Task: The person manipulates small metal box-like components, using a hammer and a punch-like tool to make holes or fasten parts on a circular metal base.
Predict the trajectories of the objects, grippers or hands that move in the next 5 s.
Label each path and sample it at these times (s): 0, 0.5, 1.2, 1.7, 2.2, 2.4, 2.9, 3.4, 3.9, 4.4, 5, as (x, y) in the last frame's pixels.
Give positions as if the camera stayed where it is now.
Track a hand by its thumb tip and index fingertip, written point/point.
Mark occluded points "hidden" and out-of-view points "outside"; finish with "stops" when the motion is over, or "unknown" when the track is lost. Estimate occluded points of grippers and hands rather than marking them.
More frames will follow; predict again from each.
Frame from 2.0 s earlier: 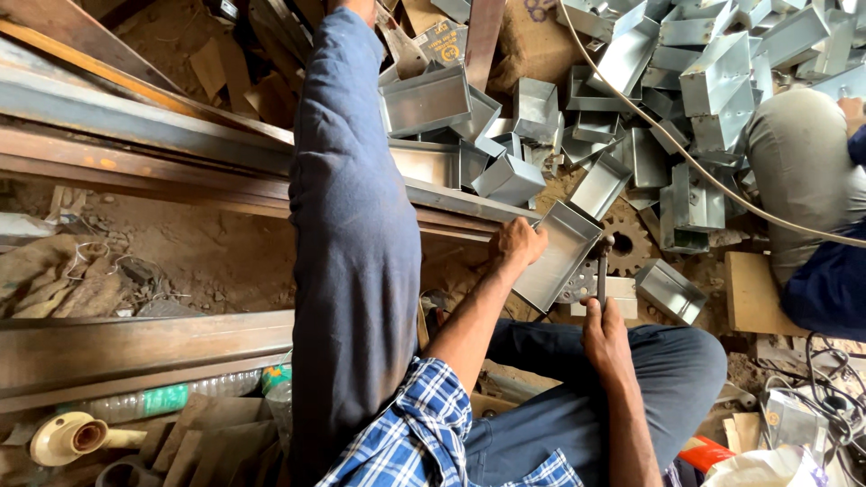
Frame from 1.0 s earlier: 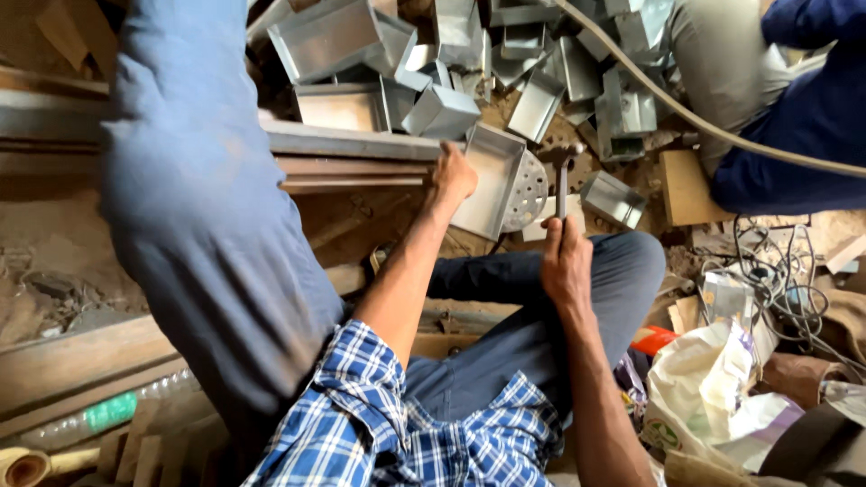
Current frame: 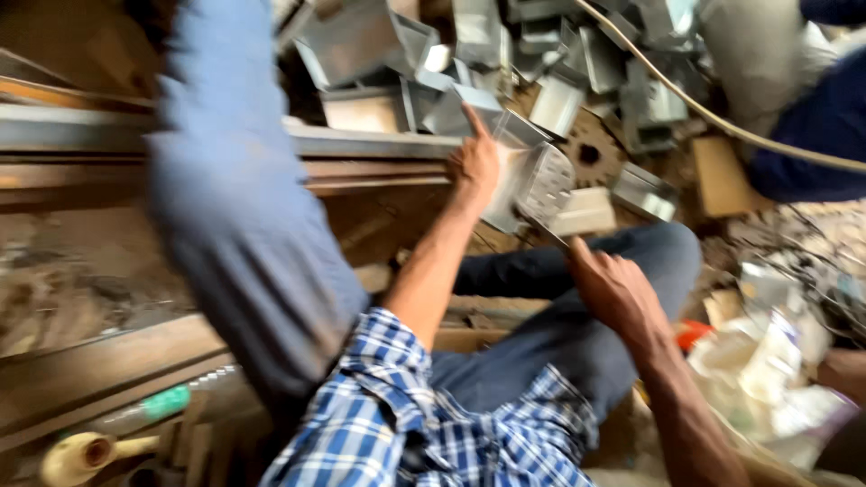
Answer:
ball-peen hammer: (549, 233) (544, 228) (599, 208) (583, 223) (581, 189) (562, 193) stops
left hand: (491, 142)/(463, 103) (492, 149)/(467, 112) (489, 148)/(469, 105) (493, 148)/(467, 106) (484, 168)/(444, 130) (484, 169)/(445, 136) (488, 168)/(451, 135) (487, 170)/(454, 139) (488, 169)/(455, 138) (488, 168)/(455, 138) (479, 162)/(436, 120)
right hand: (573, 259)/(583, 253) (565, 256)/(578, 254) (599, 248)/(615, 256) (587, 261)/(606, 268) (572, 209)/(567, 220) (558, 217)/(555, 228) (552, 221)/(546, 231) (550, 226)/(568, 208) (547, 237)/(566, 209) stops

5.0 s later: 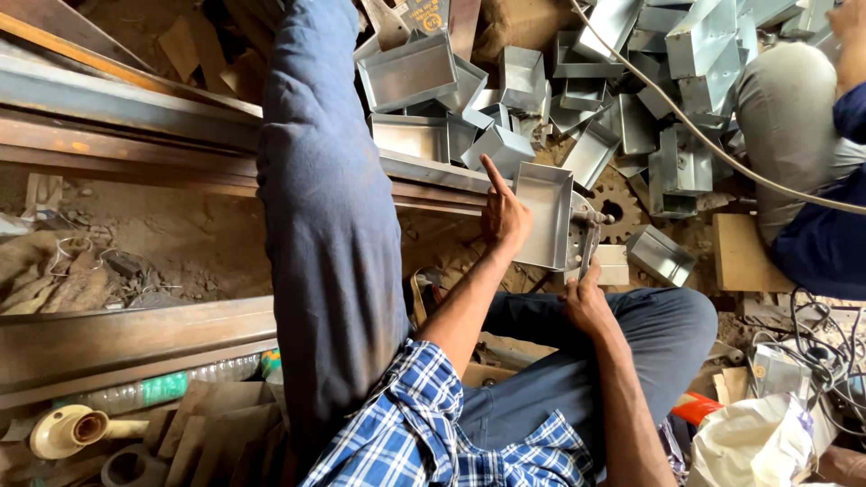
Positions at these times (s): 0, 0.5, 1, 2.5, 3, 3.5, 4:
ball-peen hammer: (590, 246) (589, 245) (588, 259) (585, 264) (590, 250) stops
left hand: (514, 201)/(480, 157) (517, 203)/(479, 159) (623, 193)/(654, 182) (658, 178)/(700, 172) (534, 166)/(516, 140) (519, 214)/(493, 193) (515, 221)/(491, 191)

